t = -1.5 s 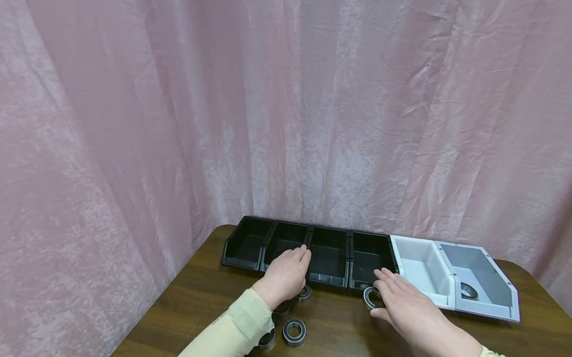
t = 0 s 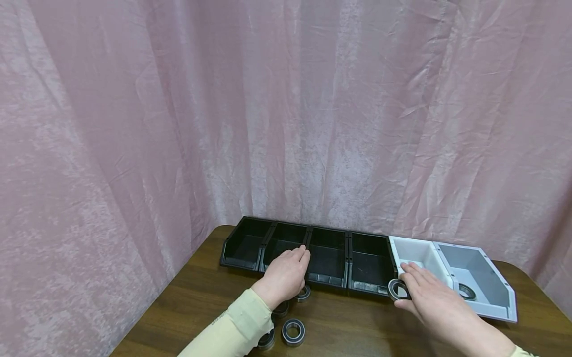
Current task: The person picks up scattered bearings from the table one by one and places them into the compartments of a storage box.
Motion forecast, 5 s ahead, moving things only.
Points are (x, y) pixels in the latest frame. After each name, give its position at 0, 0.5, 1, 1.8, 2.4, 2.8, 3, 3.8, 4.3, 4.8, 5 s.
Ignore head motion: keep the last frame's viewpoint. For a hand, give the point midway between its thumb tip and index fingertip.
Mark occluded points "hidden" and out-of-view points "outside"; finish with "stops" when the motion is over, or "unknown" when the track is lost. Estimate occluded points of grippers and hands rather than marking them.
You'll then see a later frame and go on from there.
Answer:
steel ball bearing: (399, 290) (406, 288) (410, 285) (418, 280) (422, 277) (423, 276) (423, 276) (422, 276) (420, 277) stops
right hand: (393, 289) (400, 287) (406, 284) (414, 280) (418, 278) stops

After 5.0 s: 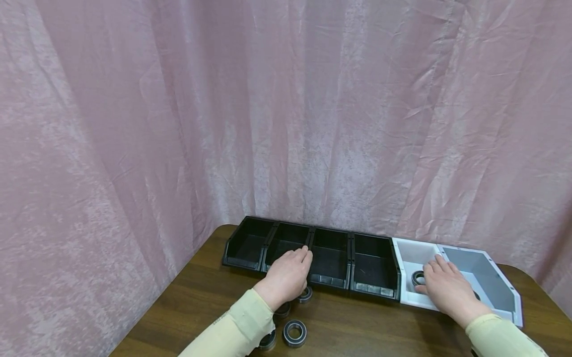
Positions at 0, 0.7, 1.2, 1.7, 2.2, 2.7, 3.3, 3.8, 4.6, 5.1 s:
right hand: (420, 279) (417, 283) (417, 285) (417, 288) (417, 289) (413, 279) (403, 268) (393, 270) (394, 269) (386, 268)

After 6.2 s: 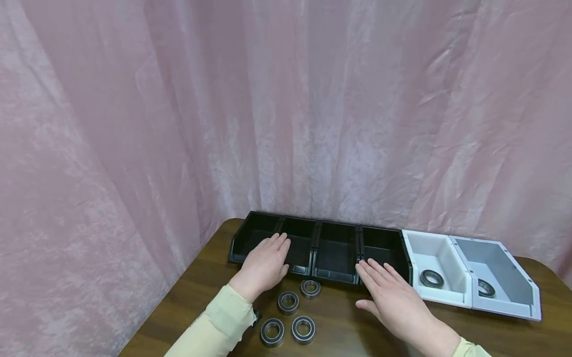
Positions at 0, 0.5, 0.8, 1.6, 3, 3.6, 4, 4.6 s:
steel ball bearing: (310, 288) (310, 288) (310, 288) (310, 288) (327, 296) (327, 299) (328, 303) (329, 304)
left hand: (285, 253) (277, 249) (277, 251) (275, 252) stops
right hand: (352, 284) (334, 293) (325, 297) (309, 305) (322, 312) (321, 316) (321, 312) (321, 307)

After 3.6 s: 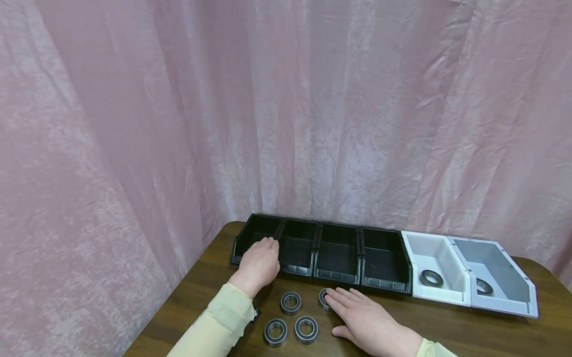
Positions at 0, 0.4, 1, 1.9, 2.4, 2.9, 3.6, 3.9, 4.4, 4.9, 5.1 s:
steel ball bearing: (329, 298) (331, 303) (332, 303) (332, 305) (334, 310) (341, 311) (360, 306) (368, 300) (377, 290) (387, 272) (389, 267)
right hand: (324, 315) (324, 311) (324, 307) (327, 304) (328, 310) (334, 310) (353, 307) (360, 301) (371, 290) (381, 272) (384, 267)

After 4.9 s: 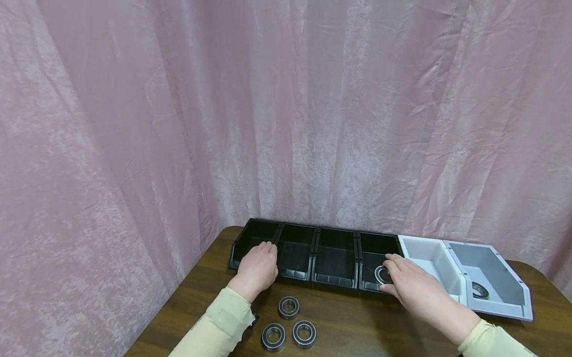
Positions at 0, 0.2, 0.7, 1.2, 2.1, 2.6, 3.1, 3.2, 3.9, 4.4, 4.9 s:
steel ball bearing: (384, 275) (386, 270) (384, 261) (382, 260) (379, 262) (377, 264) (378, 266) (378, 267) (379, 271) stops
right hand: (378, 275) (381, 270) (380, 262) (378, 261) (374, 262) (372, 264) (374, 267) (374, 268) (375, 270) (375, 277) (372, 265)

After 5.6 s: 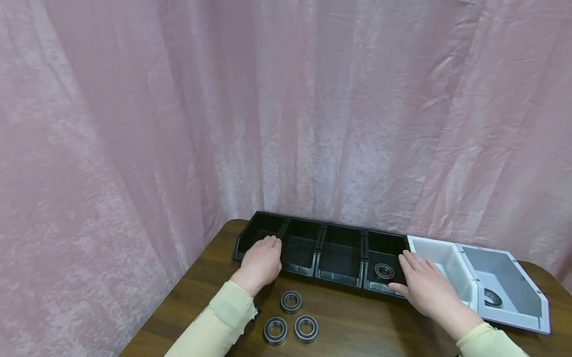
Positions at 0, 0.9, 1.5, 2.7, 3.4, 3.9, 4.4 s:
left hand: (276, 250) (276, 252) (280, 255) (284, 311) (282, 328) (283, 333) (280, 332)

